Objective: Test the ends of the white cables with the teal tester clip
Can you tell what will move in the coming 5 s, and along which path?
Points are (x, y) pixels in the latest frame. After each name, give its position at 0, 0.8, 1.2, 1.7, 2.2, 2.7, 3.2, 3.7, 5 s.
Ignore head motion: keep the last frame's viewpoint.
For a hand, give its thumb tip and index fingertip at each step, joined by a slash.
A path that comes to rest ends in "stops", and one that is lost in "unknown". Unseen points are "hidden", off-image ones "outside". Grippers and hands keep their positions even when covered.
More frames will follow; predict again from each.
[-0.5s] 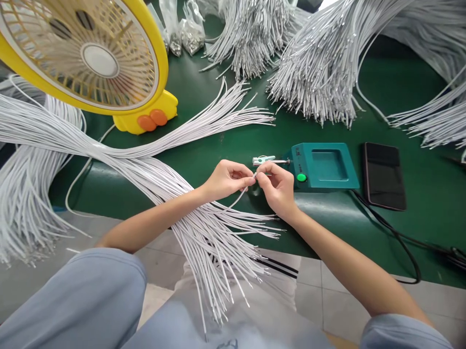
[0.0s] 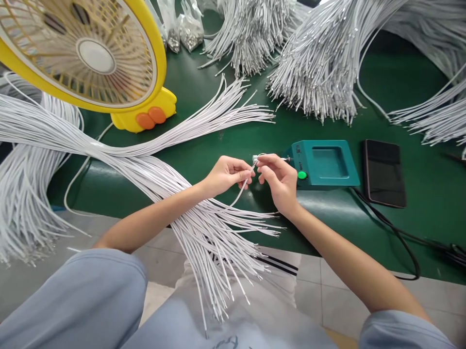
left hand: (261, 174)/(254, 176) (259, 178)/(255, 184) (258, 175)/(254, 182) (257, 172)/(253, 179) (258, 177)/(254, 183) (257, 176)/(254, 180) (260, 181)/(253, 178) (262, 189)/(255, 184) (260, 183)/(251, 178)
right hand: (262, 166)/(257, 160) (261, 171)/(260, 178) (262, 171)/(258, 161) (265, 169)/(258, 162) (259, 171)/(257, 170) (267, 167)/(260, 166) (259, 174)/(253, 174) (259, 175)/(261, 184) (262, 171)/(261, 177)

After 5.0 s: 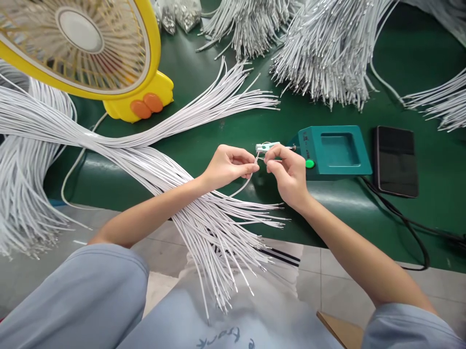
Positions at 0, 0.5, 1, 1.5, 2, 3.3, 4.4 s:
left hand: (265, 172)/(255, 168) (259, 168)/(259, 172) (257, 156)/(253, 160) (264, 171)/(256, 173) (252, 155)/(258, 143) (255, 155)/(260, 142) (247, 158)/(248, 159)
right hand: (266, 160)/(266, 167) (260, 162)/(265, 173) (271, 155)/(269, 144) (261, 159)/(260, 167) (277, 153)/(276, 142) (307, 127)/(294, 124) (244, 194)/(237, 200)

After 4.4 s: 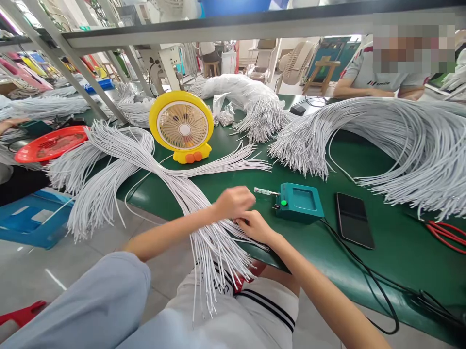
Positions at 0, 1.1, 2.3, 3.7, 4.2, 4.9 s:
white cable: hidden (238, 202) (241, 212) stops
left hand: (246, 193)/(247, 194) (257, 188)/(257, 195) (259, 204)/(254, 203) (259, 199)/(256, 201) (258, 196)/(255, 199) (259, 201)/(257, 205)
right hand: (241, 216)/(236, 220) (263, 200)/(260, 195) (258, 199)/(257, 194) (262, 196)/(260, 199) (260, 196)/(260, 203) (259, 195)/(258, 197)

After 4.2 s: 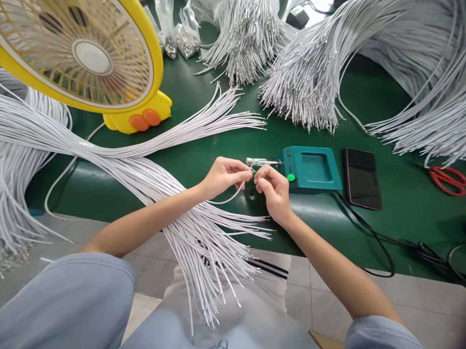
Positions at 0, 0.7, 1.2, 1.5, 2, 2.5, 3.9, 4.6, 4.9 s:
left hand: (257, 177)/(252, 178) (260, 186)/(255, 187) (256, 185)/(255, 185) (259, 180)/(255, 182) (261, 185)/(255, 186) (261, 185)/(254, 185) (254, 175)/(249, 176) (250, 176)/(247, 175) (246, 167)/(252, 154)
right hand: (259, 175)/(259, 184) (258, 175)/(256, 176) (255, 176)/(255, 182) (262, 175)/(258, 176) (259, 176)/(255, 178) (263, 175)/(258, 177) (263, 173)/(262, 163) (261, 175)/(258, 179) (267, 164)/(263, 160)

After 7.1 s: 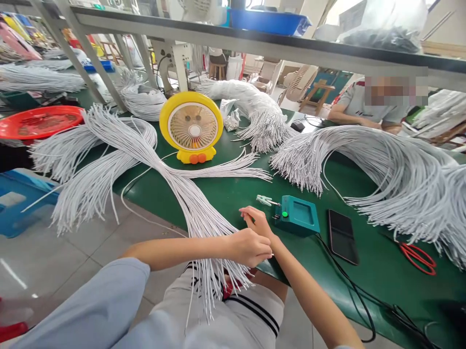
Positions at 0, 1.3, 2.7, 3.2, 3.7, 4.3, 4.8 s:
white cable: hidden (255, 211) (238, 219) stops
left hand: (270, 258)/(263, 257) (247, 213)/(244, 220) (255, 211)/(251, 214) (255, 210)/(251, 214) (254, 212)/(252, 214) (253, 209)/(251, 211) (254, 207)/(252, 210)
right hand: (245, 213)/(238, 213) (237, 230)/(231, 231) (254, 207)/(254, 200) (253, 206)/(255, 204) (255, 202)/(254, 205) stops

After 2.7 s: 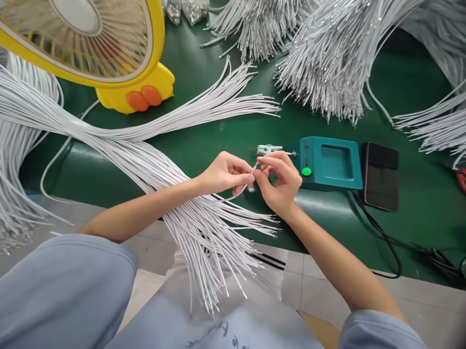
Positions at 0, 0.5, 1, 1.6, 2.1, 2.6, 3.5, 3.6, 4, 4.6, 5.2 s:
left hand: (258, 180)/(252, 185) (259, 179)/(252, 184) (257, 180)/(253, 183) (255, 176)/(252, 179) (256, 172)/(253, 176) (255, 174)/(252, 181) (257, 173)/(254, 179) (257, 173)/(254, 179) (257, 172)/(252, 175) stops
right hand: (256, 171)/(255, 162) (255, 170)/(258, 166) (257, 165)/(256, 169) (256, 165)/(257, 168) (259, 164)/(257, 164) (253, 165)/(256, 170) (259, 164)/(261, 173) (261, 163)/(260, 170) (256, 164)/(258, 172) (258, 165)/(253, 162) (253, 164)/(253, 168)

